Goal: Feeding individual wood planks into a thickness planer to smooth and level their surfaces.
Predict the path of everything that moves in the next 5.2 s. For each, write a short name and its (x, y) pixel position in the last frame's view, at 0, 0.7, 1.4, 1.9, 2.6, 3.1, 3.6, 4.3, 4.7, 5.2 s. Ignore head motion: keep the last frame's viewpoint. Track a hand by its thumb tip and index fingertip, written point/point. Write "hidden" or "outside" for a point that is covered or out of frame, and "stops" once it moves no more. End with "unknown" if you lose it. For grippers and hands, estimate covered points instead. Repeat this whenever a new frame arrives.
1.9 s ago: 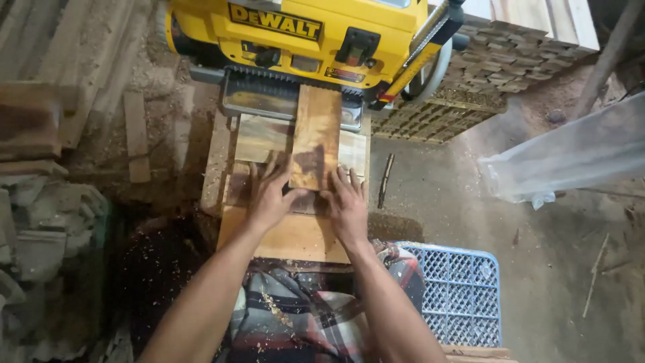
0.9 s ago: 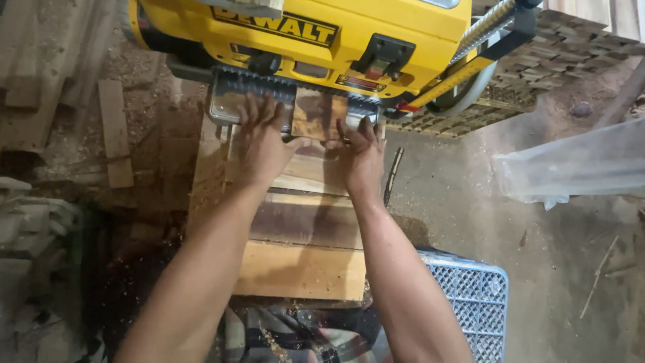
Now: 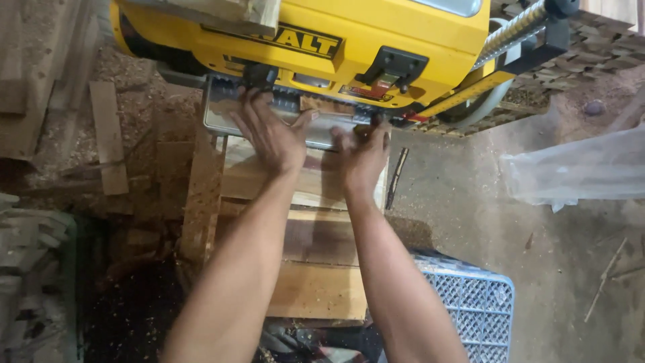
left hand: (314, 114)/(271, 97) (308, 176)/(279, 137) (313, 175)/(278, 132) (315, 175)/(280, 131) (314, 172)/(280, 130) (302, 167)/(270, 169) (382, 187)/(388, 181) outside outside outside
right hand: (332, 130)/(364, 127) (327, 169)/(359, 140) (328, 172)/(361, 144) (327, 173)/(360, 143) (327, 171)/(358, 142) (348, 218)/(372, 189) outside outside outside outside

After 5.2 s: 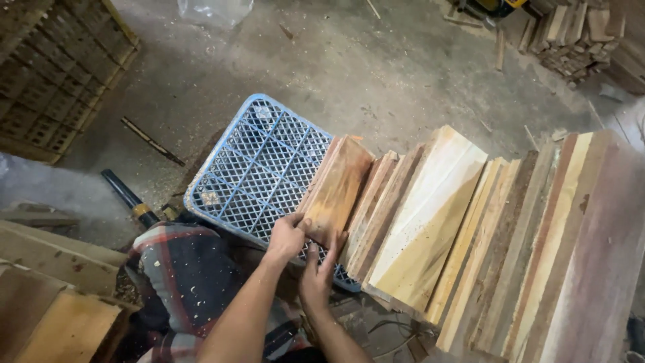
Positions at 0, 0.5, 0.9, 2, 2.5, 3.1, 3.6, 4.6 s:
orange wood plank with dark streaks: (338, 192) (308, 195) (274, 210) outside outside outside outside hidden
left hand: (306, 219)/(304, 216) (293, 213)/(296, 211) (271, 226)/(277, 224) outside outside outside outside outside
right hand: (313, 248)/(340, 232) (335, 239)/(323, 225) (322, 224)/(308, 221) outside outside outside outside outside

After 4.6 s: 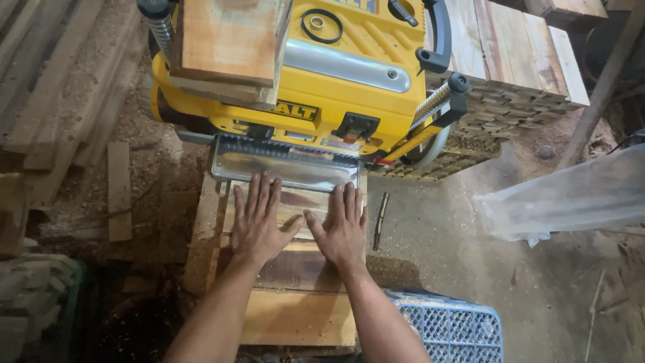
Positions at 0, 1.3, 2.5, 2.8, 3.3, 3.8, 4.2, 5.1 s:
left hand: (303, 218)/(278, 178) (301, 217)/(277, 178) (302, 217)/(281, 179) (300, 218)/(278, 178) (253, 232)/(233, 200) (280, 220)/(262, 190) (317, 242)/(311, 204) (402, 330)/(367, 282)
right hand: (304, 217)/(338, 187) (305, 215)/(341, 186) (305, 214)/(339, 185) (306, 214)/(338, 187) (277, 172)/(310, 150) (297, 219)/(302, 193) (364, 244)/(382, 226) outside

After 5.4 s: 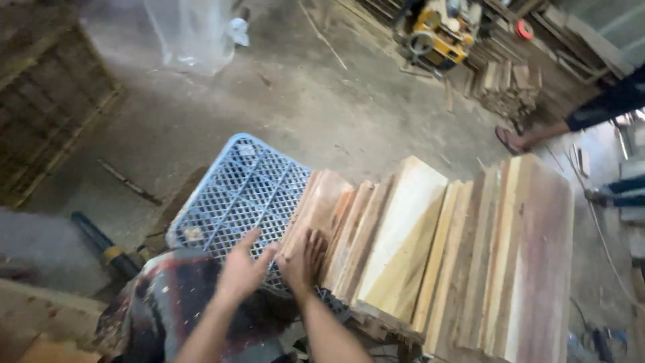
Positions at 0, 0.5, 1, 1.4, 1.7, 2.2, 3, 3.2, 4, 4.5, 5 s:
yellowish tan wood plank: (329, 210) (323, 221) (314, 228) (294, 227) (263, 207) (94, 237) outside outside outside outside outside
left hand: (275, 245)/(259, 230) (317, 238)/(310, 252) (303, 237)/(296, 222) (287, 245)/(274, 224) (242, 271)/(230, 236) (68, 361)/(32, 334) outside outside outside outside outside
right hand: (277, 254)/(309, 229) (287, 263)/(302, 240) (318, 254)/(335, 235) (312, 268)/(320, 251) (281, 272)/(282, 245) (124, 323)/(116, 285) outside outside outside outside outside

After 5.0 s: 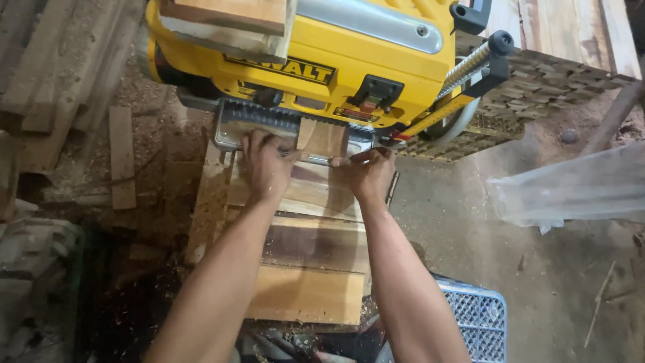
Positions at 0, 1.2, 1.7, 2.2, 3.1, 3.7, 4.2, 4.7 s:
left hand: (304, 156)/(287, 149) (323, 163)/(310, 140) (325, 162)/(312, 124) (319, 207)/(298, 166) (318, 198)/(296, 159) (317, 198)/(297, 158) (315, 196)/(300, 160) (329, 202)/(328, 180)
right hand: (337, 160)/(352, 158) (336, 153)/(349, 133) (338, 156)/(341, 130) (334, 200)/(352, 173) (334, 195)/(353, 169) (334, 195)/(354, 168) (354, 225)/(368, 205) outside

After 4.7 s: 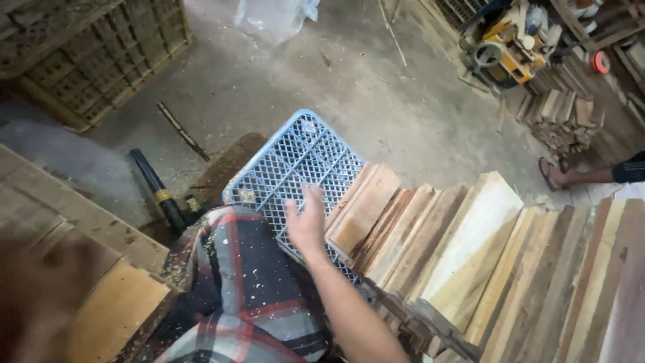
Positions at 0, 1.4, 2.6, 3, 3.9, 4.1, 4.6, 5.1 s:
pale pinkish tan wood plank: (365, 209) (373, 195) (178, 190) outside outside outside outside outside
left hand: (54, 232)/(23, 217) (349, 212)/(341, 216) (196, 269)/(157, 244) outside outside outside outside outside
right hand: (287, 200)/(302, 184) (341, 217)/(368, 216) (212, 235)/(215, 203) (29, 355)/(21, 305) outside outside outside outside

